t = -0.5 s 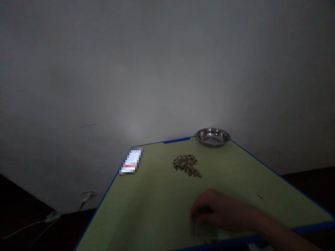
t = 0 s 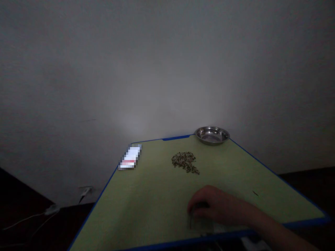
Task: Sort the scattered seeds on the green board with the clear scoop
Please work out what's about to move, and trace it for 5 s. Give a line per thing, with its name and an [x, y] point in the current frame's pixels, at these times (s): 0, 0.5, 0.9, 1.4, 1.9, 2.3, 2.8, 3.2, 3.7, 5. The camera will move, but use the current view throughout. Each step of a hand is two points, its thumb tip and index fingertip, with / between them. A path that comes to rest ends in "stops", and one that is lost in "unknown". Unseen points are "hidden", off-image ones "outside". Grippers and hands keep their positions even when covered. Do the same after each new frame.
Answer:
clear plastic scoop: [205, 220] [203, 220] [205, 221] [206, 223] [206, 225] [184, 176] [158, 191] [177, 178] [180, 148] [185, 158]
right hand: [197, 216]/[188, 215] [196, 215]/[187, 215] [197, 217]/[188, 217] [197, 219]/[189, 220] [198, 220]/[191, 220] [182, 176]/[180, 176] [159, 189]/[158, 192] [180, 181]/[179, 185] [182, 147]/[178, 149] [185, 155]/[181, 155]

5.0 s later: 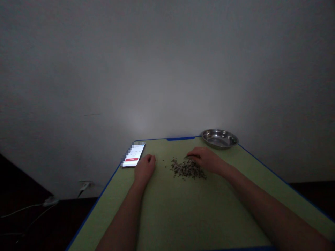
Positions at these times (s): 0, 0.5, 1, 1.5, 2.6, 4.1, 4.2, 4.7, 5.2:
clear plastic scoop: [191, 160] [199, 155] [198, 149] [179, 148] [163, 156] [166, 164] [165, 166] [164, 176] [165, 180]
right hand: [191, 157]/[186, 157] [200, 153]/[194, 153] [200, 150]/[197, 147] [178, 147]/[178, 147] [161, 155]/[161, 154] [161, 161]/[160, 159] [160, 163]/[159, 160] [160, 174]/[157, 172] [162, 176]/[159, 174]

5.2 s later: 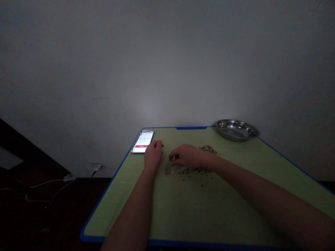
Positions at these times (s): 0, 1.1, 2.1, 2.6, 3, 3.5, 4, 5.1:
clear plastic scoop: [176, 168] [192, 176] [203, 163] [200, 173] [199, 176] [206, 170] [213, 176] [211, 178]
pile of mixed seeds: [200, 165] [204, 153] [199, 158] [201, 155] [201, 154] [201, 157] stops
right hand: [173, 163]/[169, 161] [188, 173]/[183, 170] [201, 162]/[197, 161] [198, 168]/[193, 166] [198, 171]/[194, 168] [206, 166]/[203, 169] [211, 170]/[209, 173] [210, 172]/[208, 175]

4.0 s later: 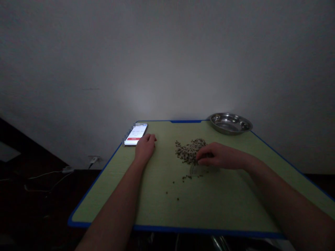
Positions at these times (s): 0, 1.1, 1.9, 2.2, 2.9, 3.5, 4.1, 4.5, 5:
clear plastic scoop: [202, 169] [199, 171] [196, 171] [196, 171] [198, 171] [197, 171] [194, 174] [194, 176] [195, 179]
right hand: [200, 163]/[197, 165] [199, 165]/[197, 168] [195, 165]/[192, 167] [196, 165]/[192, 167] [197, 166]/[195, 169] [196, 166]/[194, 168] [194, 168]/[191, 171] [194, 169]/[190, 172] [193, 171]/[190, 173]

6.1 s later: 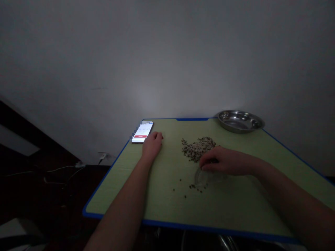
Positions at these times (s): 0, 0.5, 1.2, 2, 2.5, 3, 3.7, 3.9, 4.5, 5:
clear plastic scoop: [207, 176] [204, 174] [198, 170] [193, 163] [185, 159] [203, 150] [203, 155] [202, 155] [202, 160] [174, 171]
pile of mixed seeds: [198, 149] [198, 149] [198, 149] [198, 149] [201, 141] [198, 150] [197, 147] [197, 147] [196, 147] [200, 147]
right hand: [204, 169]/[201, 172] [201, 169]/[200, 172] [198, 163]/[198, 166] [194, 160]/[194, 162] [185, 153]/[186, 155] [200, 147]/[200, 149] [201, 153]/[202, 155] [200, 151]/[200, 153] [201, 156]/[202, 158] [173, 165]/[172, 164]

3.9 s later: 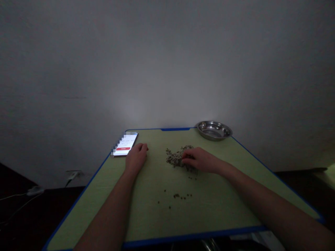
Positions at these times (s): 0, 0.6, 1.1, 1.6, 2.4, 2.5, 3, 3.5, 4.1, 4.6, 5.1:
clear plastic scoop: [185, 165] [185, 170] [159, 185] [168, 201] [189, 185] [190, 186] [192, 211] [197, 219] stops
round steel bowl: [195, 247] [195, 247] [195, 247] [195, 247] [195, 247] [195, 247] [195, 247] [195, 247] [195, 247] outside outside
left hand: [145, 145]/[147, 151] [145, 145]/[148, 151] [145, 145]/[147, 151] [145, 145]/[148, 151] [145, 145]/[148, 150] [145, 145]/[148, 150] [145, 145]/[148, 150] [146, 145]/[148, 151] outside unknown
right hand: [183, 161]/[183, 163] [184, 166]/[185, 168] [158, 178]/[157, 177] [164, 199]/[160, 197] [183, 179]/[186, 178] [183, 181]/[186, 180] [184, 202]/[187, 200] [189, 210]/[192, 211] [189, 208]/[189, 210] [190, 208]/[192, 210] [191, 210]/[194, 212]

